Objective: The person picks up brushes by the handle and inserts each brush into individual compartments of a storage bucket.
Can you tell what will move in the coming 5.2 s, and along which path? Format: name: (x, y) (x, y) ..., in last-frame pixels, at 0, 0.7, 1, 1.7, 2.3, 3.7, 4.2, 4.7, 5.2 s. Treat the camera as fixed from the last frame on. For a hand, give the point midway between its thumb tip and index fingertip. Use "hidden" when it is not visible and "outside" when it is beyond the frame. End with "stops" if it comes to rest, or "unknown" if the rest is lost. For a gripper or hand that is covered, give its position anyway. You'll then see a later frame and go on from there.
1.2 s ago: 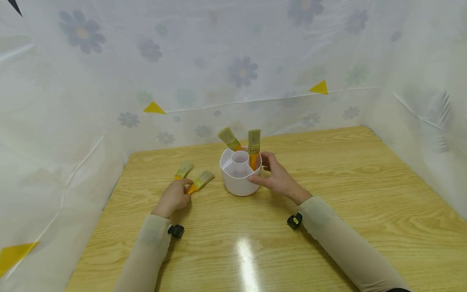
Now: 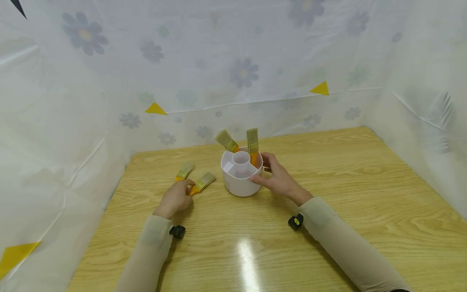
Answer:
paintbrush with orange handle: (196, 188) (196, 188) (196, 185) (194, 174) (196, 171) (197, 172) (197, 171) (200, 173) (202, 175)
left hand: (193, 190) (193, 189) (193, 186) (194, 175) (196, 172) (198, 172) (198, 172) (201, 174) (202, 175)

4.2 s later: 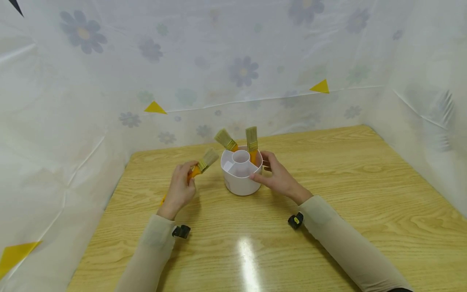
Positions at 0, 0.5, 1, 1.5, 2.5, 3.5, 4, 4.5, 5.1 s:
paintbrush with orange handle: (197, 170) (200, 172) (201, 174) (203, 175) (203, 175) (202, 173) (203, 172) (203, 171) (208, 170)
left hand: (198, 171) (200, 173) (202, 174) (203, 176) (203, 175) (204, 173) (205, 172) (205, 171) (210, 170)

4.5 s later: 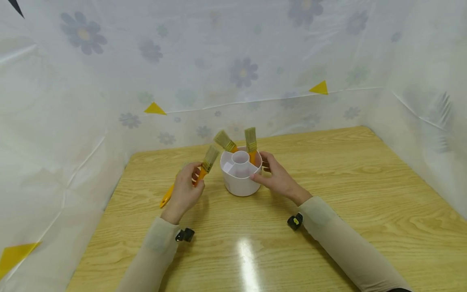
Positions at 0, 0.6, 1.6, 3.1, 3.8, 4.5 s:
paintbrush with orange handle: (203, 172) (208, 171) (213, 168) (219, 159) (221, 151) (223, 144)
left hand: (205, 172) (209, 171) (214, 168) (222, 157) (223, 150) (225, 144)

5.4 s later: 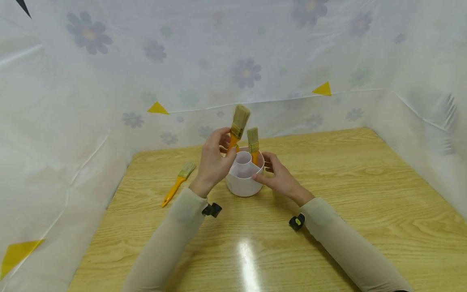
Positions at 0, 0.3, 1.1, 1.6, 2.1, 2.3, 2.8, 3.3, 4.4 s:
paintbrush with orange handle: (233, 140) (236, 139) (240, 134) (242, 133) (242, 136) (242, 138) (241, 142) stops
left hand: (236, 138) (238, 136) (242, 132) (244, 130) (244, 134) (244, 135) (243, 139) stops

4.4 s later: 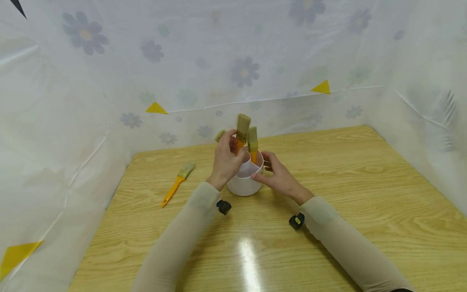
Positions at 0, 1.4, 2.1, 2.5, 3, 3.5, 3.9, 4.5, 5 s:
paintbrush with orange handle: (240, 144) (243, 149) (246, 152) (245, 152) (244, 152) (244, 152) (243, 156) stops
left hand: (243, 140) (245, 144) (249, 147) (248, 147) (247, 149) (245, 148) (241, 151) (232, 157) (223, 163)

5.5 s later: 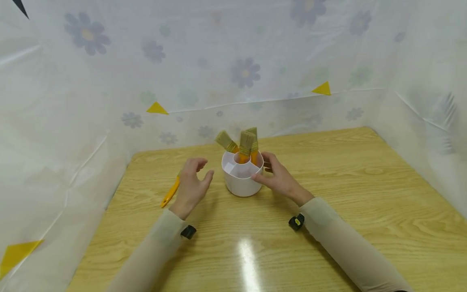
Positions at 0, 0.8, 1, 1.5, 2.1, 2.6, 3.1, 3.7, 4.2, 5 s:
left hand: (212, 167) (202, 170) (199, 170) (193, 171) (188, 172) (185, 173) (181, 175) (178, 177) (179, 181) (181, 179)

